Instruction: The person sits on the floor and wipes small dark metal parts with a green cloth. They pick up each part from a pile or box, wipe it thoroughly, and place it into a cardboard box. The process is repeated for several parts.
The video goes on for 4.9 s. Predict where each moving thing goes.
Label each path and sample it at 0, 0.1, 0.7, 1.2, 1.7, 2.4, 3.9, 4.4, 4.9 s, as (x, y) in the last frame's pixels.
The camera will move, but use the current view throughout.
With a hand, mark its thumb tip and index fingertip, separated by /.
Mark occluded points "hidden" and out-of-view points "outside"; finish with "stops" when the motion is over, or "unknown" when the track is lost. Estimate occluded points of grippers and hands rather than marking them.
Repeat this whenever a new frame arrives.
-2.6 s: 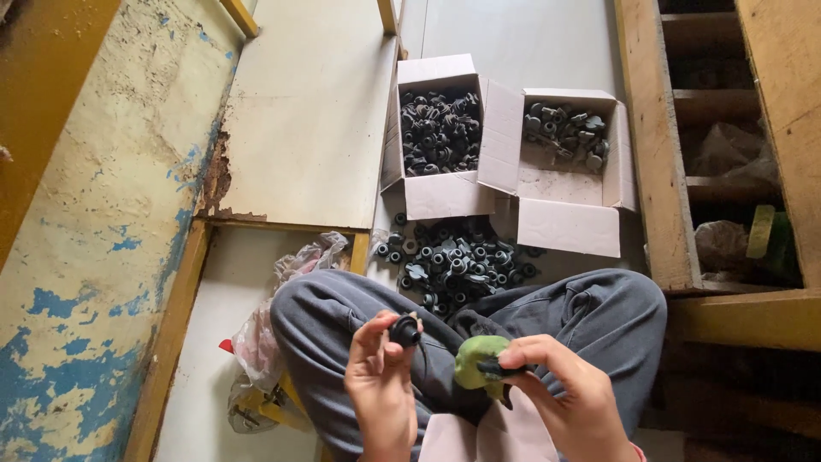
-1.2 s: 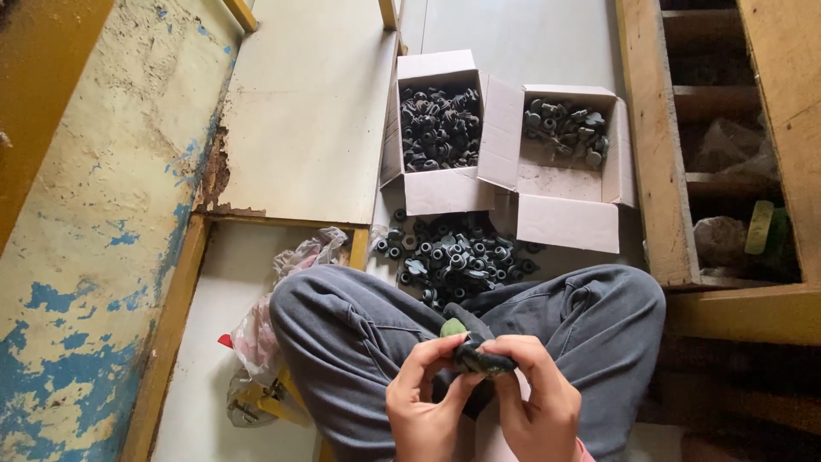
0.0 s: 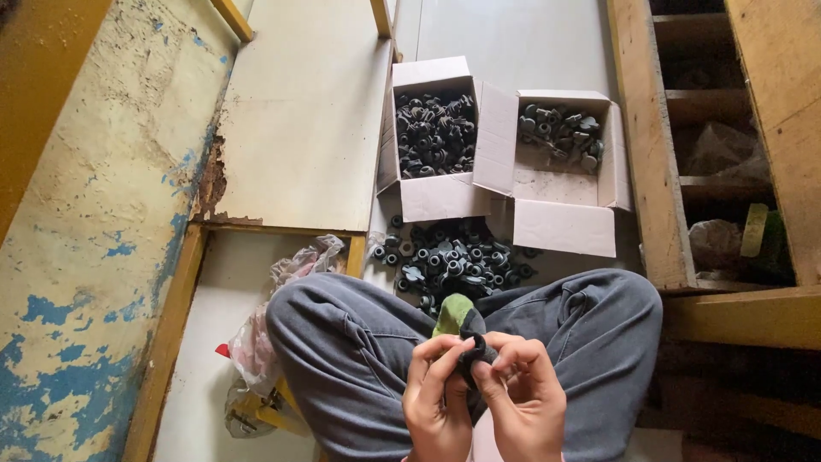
green and black cloth: (462, 331) (461, 332) (472, 341) (458, 339) (459, 338) (470, 332) hidden hidden (511, 300)
small dark metal part: hidden hidden hidden hidden hidden hidden hidden (547, 107) (484, 256)
left hand: (459, 366)/(468, 345) (462, 368)/(471, 346) (487, 398)/(466, 346) (473, 384)/(459, 369) (456, 374)/(446, 365) (451, 307)/(448, 295) (552, 126)/(554, 108) (546, 108)/(544, 109) (467, 252)/(470, 252)
right hand: (481, 368)/(498, 371) (487, 364)/(502, 365) (499, 370)/(520, 361) (488, 377)/(484, 362) (486, 374)/(491, 362) (489, 312)/(485, 307) unknown

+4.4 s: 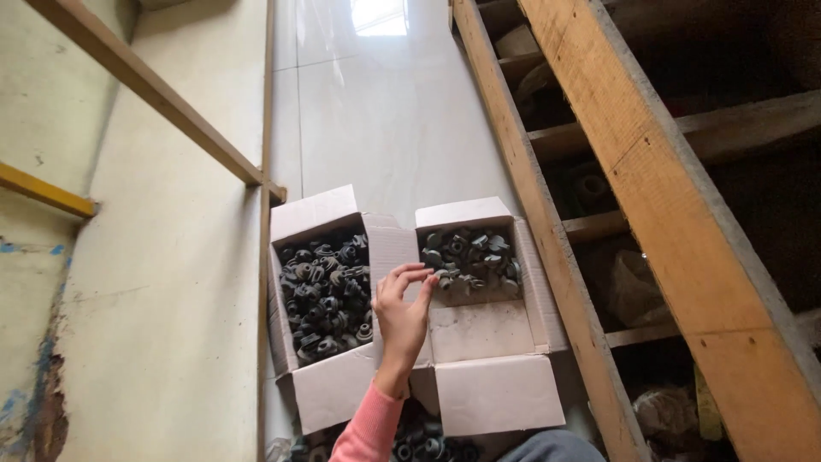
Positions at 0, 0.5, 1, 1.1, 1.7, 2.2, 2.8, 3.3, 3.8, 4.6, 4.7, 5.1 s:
small dark metal part: (436, 275) outside outside outside outside outside outside outside hidden hidden hidden hidden
left hand: (435, 278)/(433, 276) outside outside outside outside outside outside outside outside outside outside outside

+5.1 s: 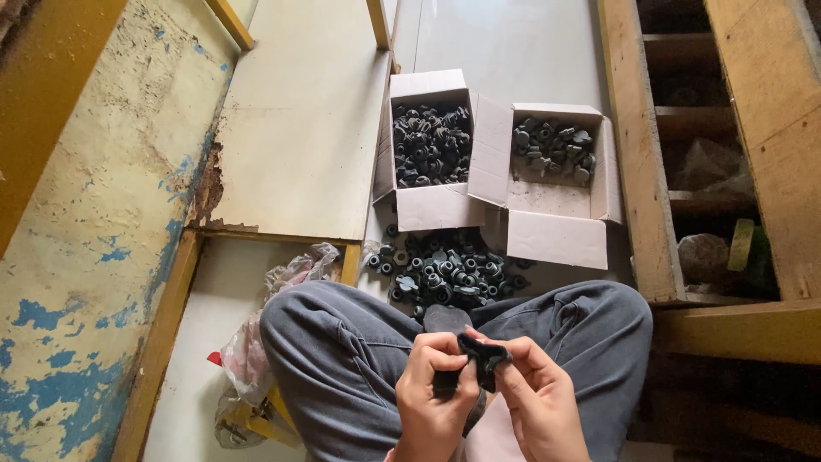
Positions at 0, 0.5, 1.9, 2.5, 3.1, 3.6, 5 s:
green and black cloth: (477, 364) (478, 372) (476, 368) (450, 390) (460, 394) (467, 387) (507, 346)
small dark metal part: hidden hidden hidden hidden (454, 367) (457, 363) (446, 342)
left hand: (471, 363)/(460, 369) (484, 378)/(472, 380) (463, 368)/(460, 361) (423, 362)/(435, 372) (435, 384)/(452, 359) (459, 376)/(455, 380) (452, 355)/(447, 318)
right hand: (500, 361)/(490, 356) (498, 355)/(499, 344) (481, 376)/(483, 353) (466, 385)/(461, 360) (490, 385)/(477, 383) (501, 377)/(490, 368) (544, 354)/(546, 316)

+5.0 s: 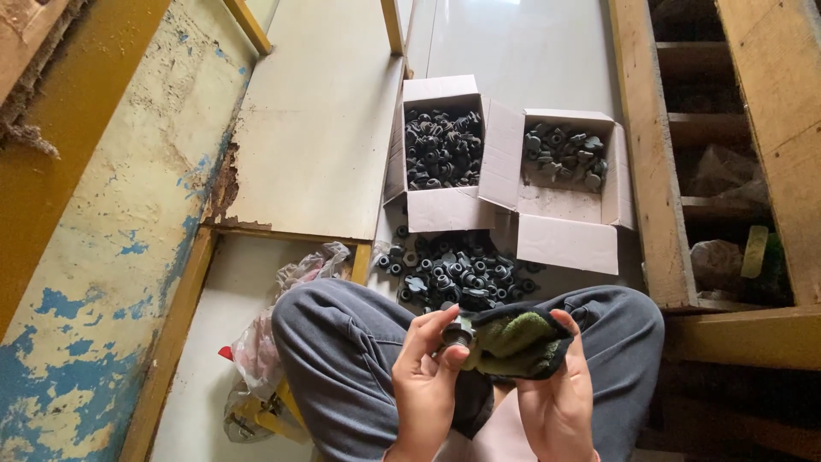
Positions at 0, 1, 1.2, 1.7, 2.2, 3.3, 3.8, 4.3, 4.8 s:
green and black cloth: (516, 344) (484, 364) (483, 364) (476, 352) (475, 363) (482, 355) (474, 354) (497, 358) (471, 350)
small dark metal part: (455, 336) (474, 357) (479, 359) (468, 361) (468, 349) (468, 363) (462, 361) (463, 372) (474, 365)
left hand: (461, 349)/(457, 314) (477, 369)/(447, 345) (485, 368)/(450, 325) (472, 365)/(451, 313) (480, 370)/(455, 347) (489, 374)/(468, 349) (474, 373)/(456, 355) (447, 376)/(462, 354) (468, 372)/(474, 342)
right hand: (553, 352)/(555, 315) (511, 372)/(527, 358) (518, 366)/(523, 350) (510, 356)/(494, 341) (507, 363)/(514, 341) (508, 367)/(518, 345) (507, 367)/(514, 344) (534, 360)/(529, 339) (486, 380)/(492, 361)

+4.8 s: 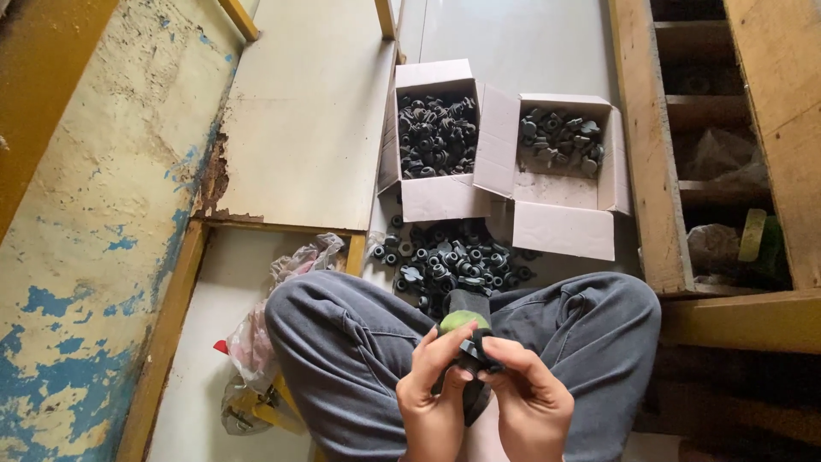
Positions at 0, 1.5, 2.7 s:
left hand: (464, 364)/(469, 333) (458, 364)/(463, 340) (475, 378)/(472, 373)
right hand: (482, 371)/(488, 352) (495, 365)/(491, 362) (491, 374)/(497, 383)

